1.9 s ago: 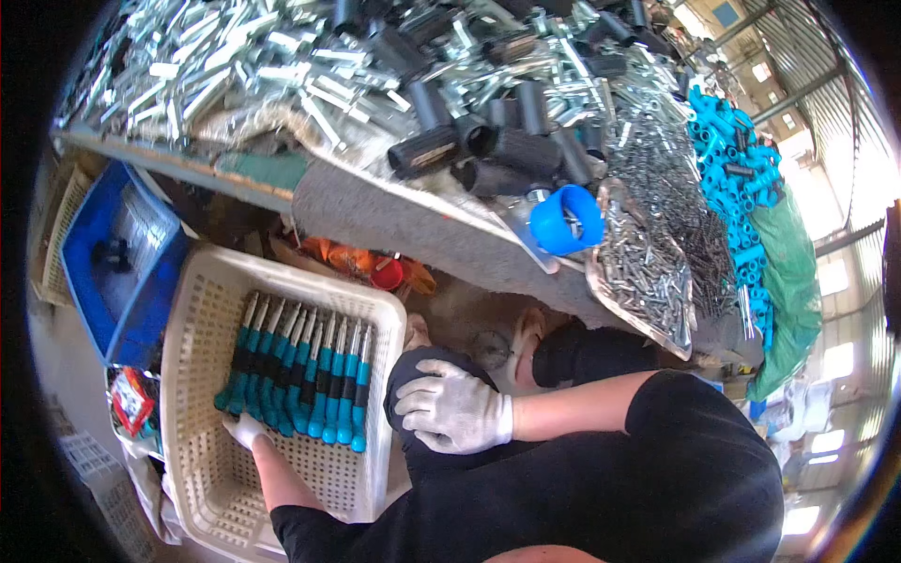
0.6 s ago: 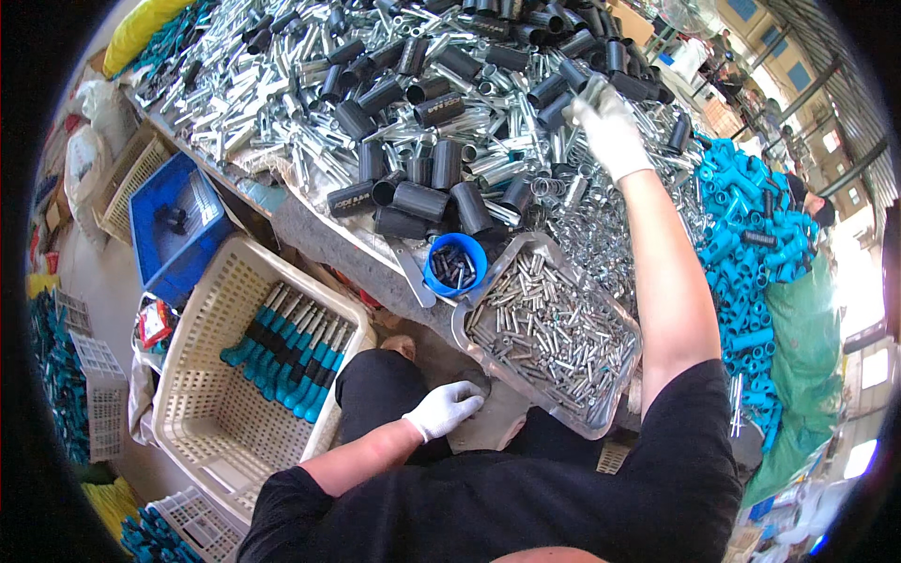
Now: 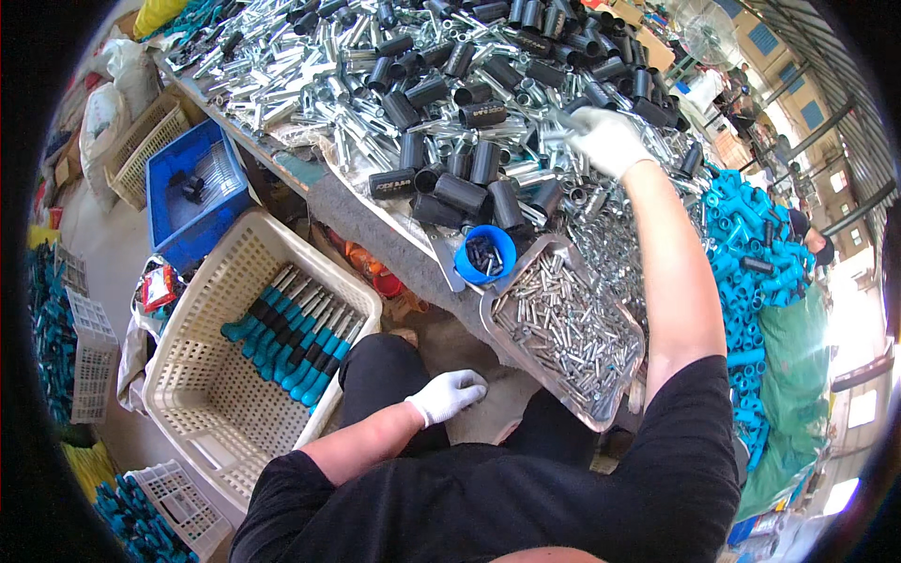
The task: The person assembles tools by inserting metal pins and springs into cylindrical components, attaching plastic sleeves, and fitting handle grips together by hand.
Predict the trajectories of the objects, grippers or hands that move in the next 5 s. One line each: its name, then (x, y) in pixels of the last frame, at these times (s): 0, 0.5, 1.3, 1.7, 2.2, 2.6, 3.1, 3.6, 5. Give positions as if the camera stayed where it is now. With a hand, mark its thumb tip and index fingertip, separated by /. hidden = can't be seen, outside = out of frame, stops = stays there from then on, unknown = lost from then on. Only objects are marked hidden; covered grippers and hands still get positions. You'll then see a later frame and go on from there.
slotted silver metal tube: (560, 135) (536, 437) (547, 465) (549, 450) (559, 459) (570, 454) (570, 457) (573, 454) (558, 461)
left hand: (485, 390)/(485, 391) (524, 477)/(539, 425) (568, 475)/(561, 465) (516, 415)/(535, 401) (569, 475)/(567, 446) (571, 461)/(572, 444) (575, 454)/(568, 455) (579, 451)/(571, 451) (558, 496)/(549, 489)
right hand: (574, 138)/(572, 126) (539, 465)/(546, 435) (547, 497)/(545, 490) (557, 498)/(542, 496) (553, 495)/(543, 500) (541, 514)/(541, 500) (630, 487)/(632, 485) (622, 478)/(617, 477) (572, 479)/(593, 454)

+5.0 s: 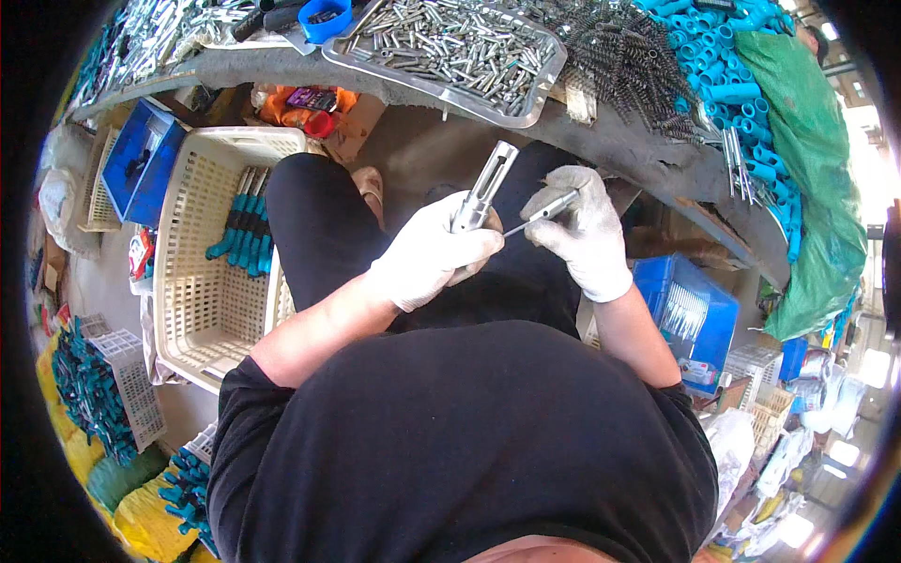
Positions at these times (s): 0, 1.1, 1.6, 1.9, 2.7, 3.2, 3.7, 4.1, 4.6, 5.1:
slotted silver metal tube: (483, 190) (490, 234) (488, 244) (485, 230) (481, 214) (484, 217) (485, 218) (480, 217) (447, 184) (428, 171)
thin metal plunger rod: (543, 213) (524, 215) (535, 219) (524, 207) (505, 200) (509, 202) (506, 204) (503, 205) hidden hidden
left hand: (501, 243)/(491, 238) (465, 255)/(491, 240) (464, 253)/(491, 256) (462, 244)/(489, 241) (457, 219)/(484, 221) (459, 220)/(486, 222) (457, 220)/(485, 221) (455, 218)/(484, 225) (421, 192)/(454, 198) (403, 183)/(435, 188)
right hand: (528, 228)/(547, 189) (552, 220)/(540, 212) (553, 212)/(538, 201) (539, 196)/(521, 194) (518, 184)/(506, 186) (518, 188)/(511, 192) (517, 187)/(510, 192) (514, 186)/(509, 192) (538, 71)/(541, 57) (537, 41)/(521, 17)

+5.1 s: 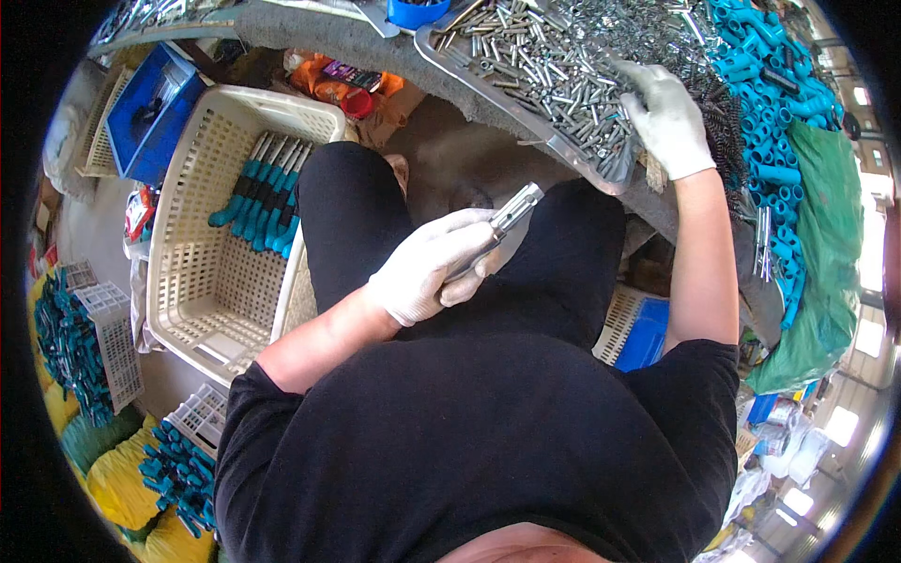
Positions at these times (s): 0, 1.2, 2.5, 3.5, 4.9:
slotted silver metal tube: (510, 214) (544, 283) (539, 299) (501, 316) (522, 256)
teal plastic slotted housing: hidden hidden (597, 265) (569, 285) (512, 260)
left hand: (485, 225)/(508, 230) (534, 292)/(540, 286) (541, 300)/(537, 306) (517, 291)/(523, 316) (498, 272)/(520, 262)
right hand: (631, 93)/(621, 62) (598, 257)/(592, 236) (624, 242)/(621, 230) (592, 246)/(593, 255) (555, 198)/(566, 185)

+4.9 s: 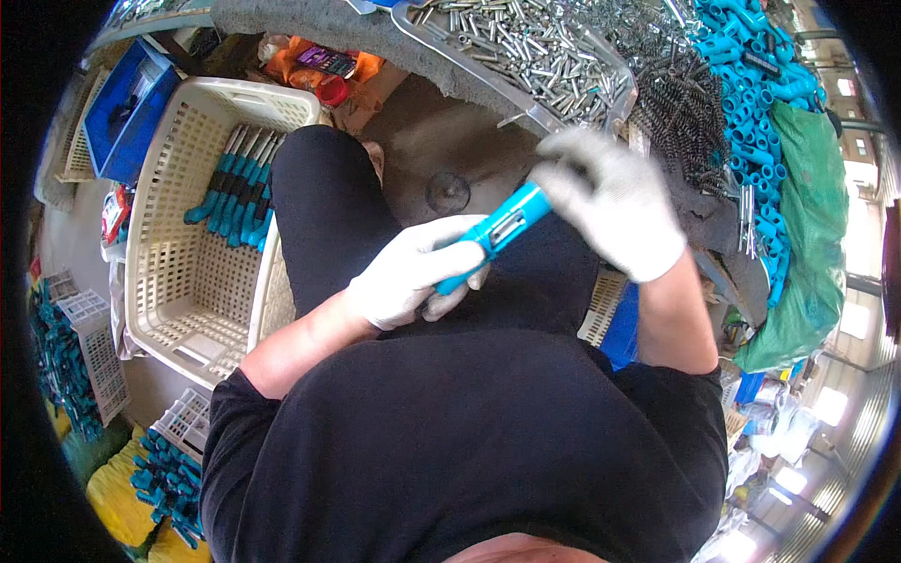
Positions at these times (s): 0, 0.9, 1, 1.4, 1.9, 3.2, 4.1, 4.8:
slotted silver metal tube: (505, 229) (485, 192) (485, 198) hidden hidden hidden hidden hidden
teal plastic slotted housing: (496, 234) (473, 199) (474, 203) (481, 212) (511, 213) (417, 124) (422, 127) (428, 146)
left hand: (482, 246)/(504, 238) (470, 208)/(487, 214) (473, 215)/(489, 214) (481, 230)/(495, 217) (495, 256)/(502, 238) (394, 137)/(438, 159) (408, 145)/(437, 169) (414, 166)/(439, 186)
right hand: (539, 168)/(549, 156) (515, 187)/(507, 177) (507, 198)/(501, 187) (495, 227)/(494, 217) (505, 236)/(541, 155) (521, 13)/(513, 10) (522, 38)/(515, 34) (527, 37)/(529, 36)

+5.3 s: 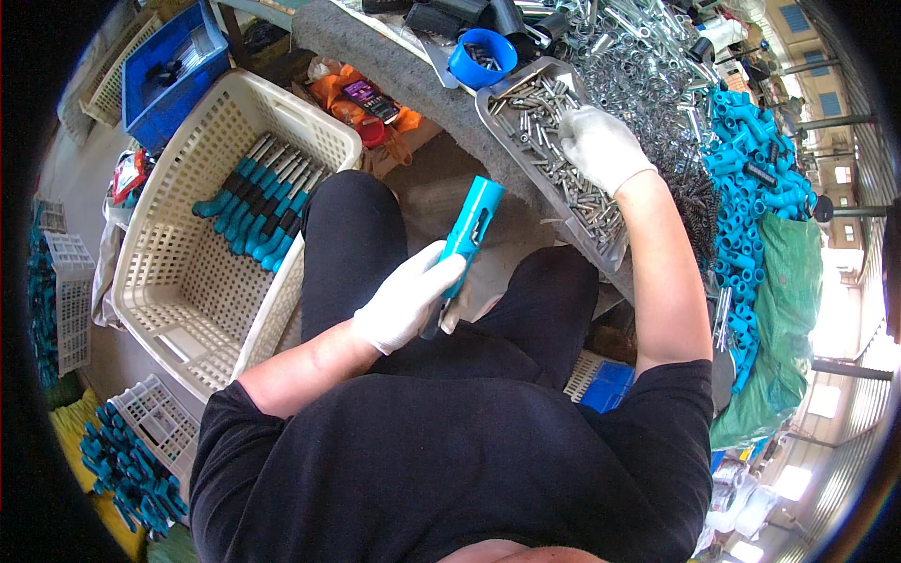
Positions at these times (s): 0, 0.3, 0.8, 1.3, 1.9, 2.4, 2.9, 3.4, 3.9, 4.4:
teal plastic slotted housing: (467, 235) (467, 233) (468, 223) (480, 230) (484, 236) (489, 234) (489, 238) (503, 259) (516, 272) (476, 244)
small steel pin: hidden hidden (592, 123) (582, 139) (593, 152) (592, 145) hidden hidden hidden hidden
left hand: (459, 256)/(469, 269) (461, 255)/(467, 267) (458, 246)/(469, 258) (469, 254)/(477, 268) (478, 261)/(481, 272) (474, 256)/(484, 268) (492, 280)/(480, 260) (491, 302)/(477, 258) (501, 312)/(498, 252) (468, 260)/(476, 234)
right hand: (571, 139)/(573, 137) (571, 139)/(571, 137) (591, 123)/(592, 118) (588, 152)/(591, 132) (600, 159)/(607, 131) (604, 152)/(597, 138) (533, 242)/(534, 233) (496, 281)/(521, 241) (538, 252)/(544, 222) (574, 138)/(569, 133)

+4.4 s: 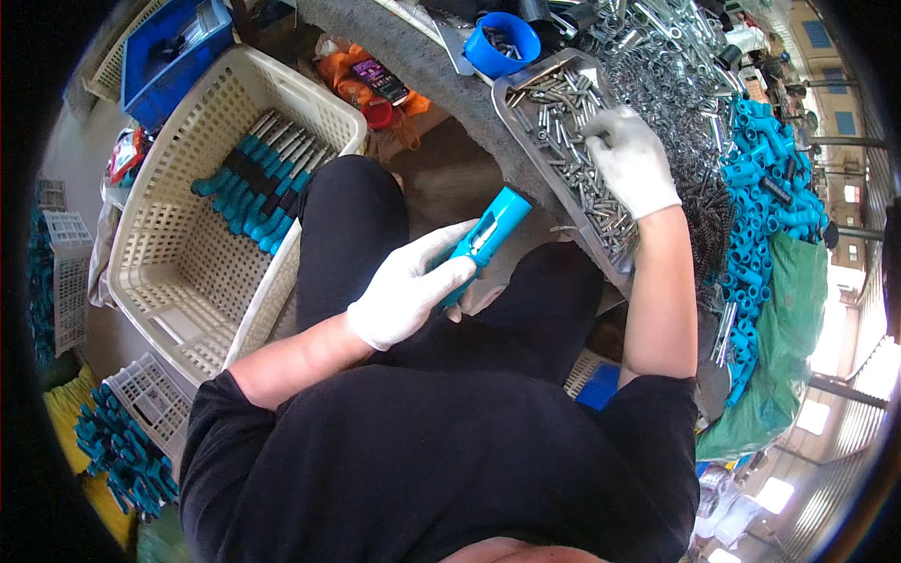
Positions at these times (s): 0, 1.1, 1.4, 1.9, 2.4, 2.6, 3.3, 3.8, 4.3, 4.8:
teal plastic slotted housing: (483, 243) (483, 248) (478, 245) (494, 268) (494, 291) (497, 293) (519, 337) (536, 262) (500, 147) (423, 190)
left hand: (473, 263)/(483, 232) (475, 268)/(482, 241) (472, 259)/(485, 235) (486, 283)/(505, 271) (482, 314)/(488, 264) (484, 320)/(491, 278) (519, 369)/(525, 329) (551, 286)/(549, 237) (499, 142)/(509, 162) (423, 190)/(434, 194)
right hand: (594, 135)/(589, 130) (581, 132)/(577, 128) (590, 126)/(592, 123) (503, 289)/(511, 285) (508, 317)/(521, 311) (510, 323)/(521, 317) (513, 371)/(514, 322) (503, 335)/(495, 316) (630, 174)/(630, 166) (724, 87)/(722, 67)

